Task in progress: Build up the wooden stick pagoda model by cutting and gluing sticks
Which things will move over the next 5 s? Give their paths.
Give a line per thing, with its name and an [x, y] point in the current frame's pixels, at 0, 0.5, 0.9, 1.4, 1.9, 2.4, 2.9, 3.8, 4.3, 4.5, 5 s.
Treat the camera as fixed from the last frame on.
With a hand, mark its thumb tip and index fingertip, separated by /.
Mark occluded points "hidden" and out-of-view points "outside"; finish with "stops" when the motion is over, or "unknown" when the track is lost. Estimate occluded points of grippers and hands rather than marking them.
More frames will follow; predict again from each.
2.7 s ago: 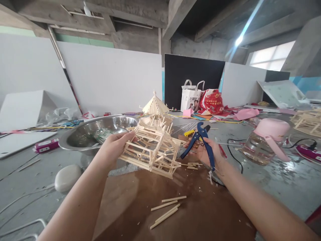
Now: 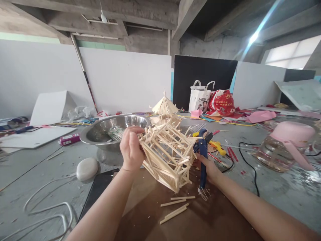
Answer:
hexagonal wooden stick frame: [167, 154] [168, 152] [167, 150] [170, 151] [171, 150] [170, 150] [172, 151] [167, 149] [159, 147] stops
blue-handled cutter: [203, 150] [205, 146] [206, 138] [202, 139] [203, 140] [202, 140] [202, 139] [206, 138] [204, 142] stops
left hand: [133, 134]/[143, 132] [147, 146]/[150, 129] [147, 143]/[149, 136] [153, 144]/[152, 136] [154, 143]/[153, 135] [155, 144]/[154, 136] [158, 144]/[155, 135] [151, 137]/[150, 136] unknown
right hand: [195, 154]/[192, 153] [197, 152]/[194, 152] [202, 148]/[207, 136] [202, 148]/[207, 137] [202, 148]/[205, 141] [201, 148]/[206, 145] [201, 148]/[206, 145] [202, 146]/[204, 143] [201, 149]/[202, 147] [200, 150]/[201, 146] [200, 151]/[201, 146]

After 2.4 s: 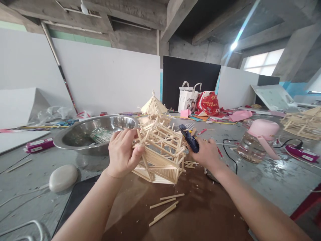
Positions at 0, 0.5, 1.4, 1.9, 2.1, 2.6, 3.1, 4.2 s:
hexagonal wooden stick frame: [159, 151] [160, 152] [155, 150] [147, 148] [145, 148] [147, 148] [140, 152] [151, 154]
left hand: [143, 146]/[142, 137] [146, 146]/[143, 137] [138, 139]/[137, 138] unknown

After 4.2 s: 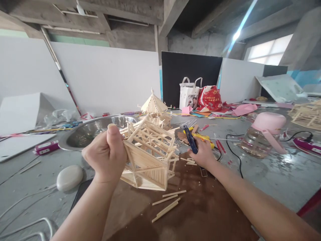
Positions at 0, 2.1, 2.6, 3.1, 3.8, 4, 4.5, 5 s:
hexagonal wooden stick frame: [149, 153] [155, 157] [156, 155] [142, 152] [143, 150] [143, 150] [148, 150] [150, 151]
blue-handled cutter: [191, 141] [185, 140] [185, 139] [191, 138] [188, 141] [186, 142] [185, 145] [183, 143]
left hand: [113, 131]/[120, 147] [128, 134]/[132, 145] [128, 132]/[130, 151] [96, 121]/[110, 141] unknown
right hand: [189, 149]/[191, 139] [184, 150]/[187, 147] [183, 148]/[186, 146] [188, 146]/[191, 142] [186, 149]/[189, 138] [185, 151]/[188, 138] [183, 151]/[187, 139] [183, 150]/[187, 144]

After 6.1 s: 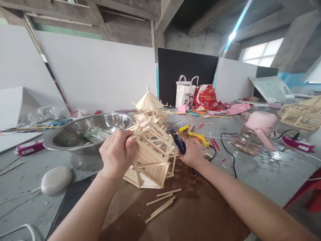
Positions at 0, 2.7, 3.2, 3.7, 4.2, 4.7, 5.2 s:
right hand: [179, 149]/[182, 145] [182, 149]/[184, 138] [181, 148]/[184, 138] [181, 148]/[184, 141] [181, 148]/[185, 143] [181, 147]/[184, 144] [183, 148]/[183, 138]

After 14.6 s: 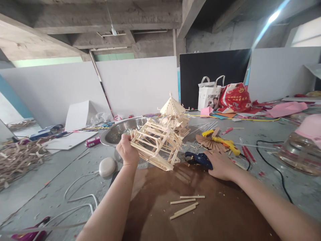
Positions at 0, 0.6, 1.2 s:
left hand: [123, 136]/[136, 139] [124, 135]/[139, 139] [145, 136]/[144, 138]

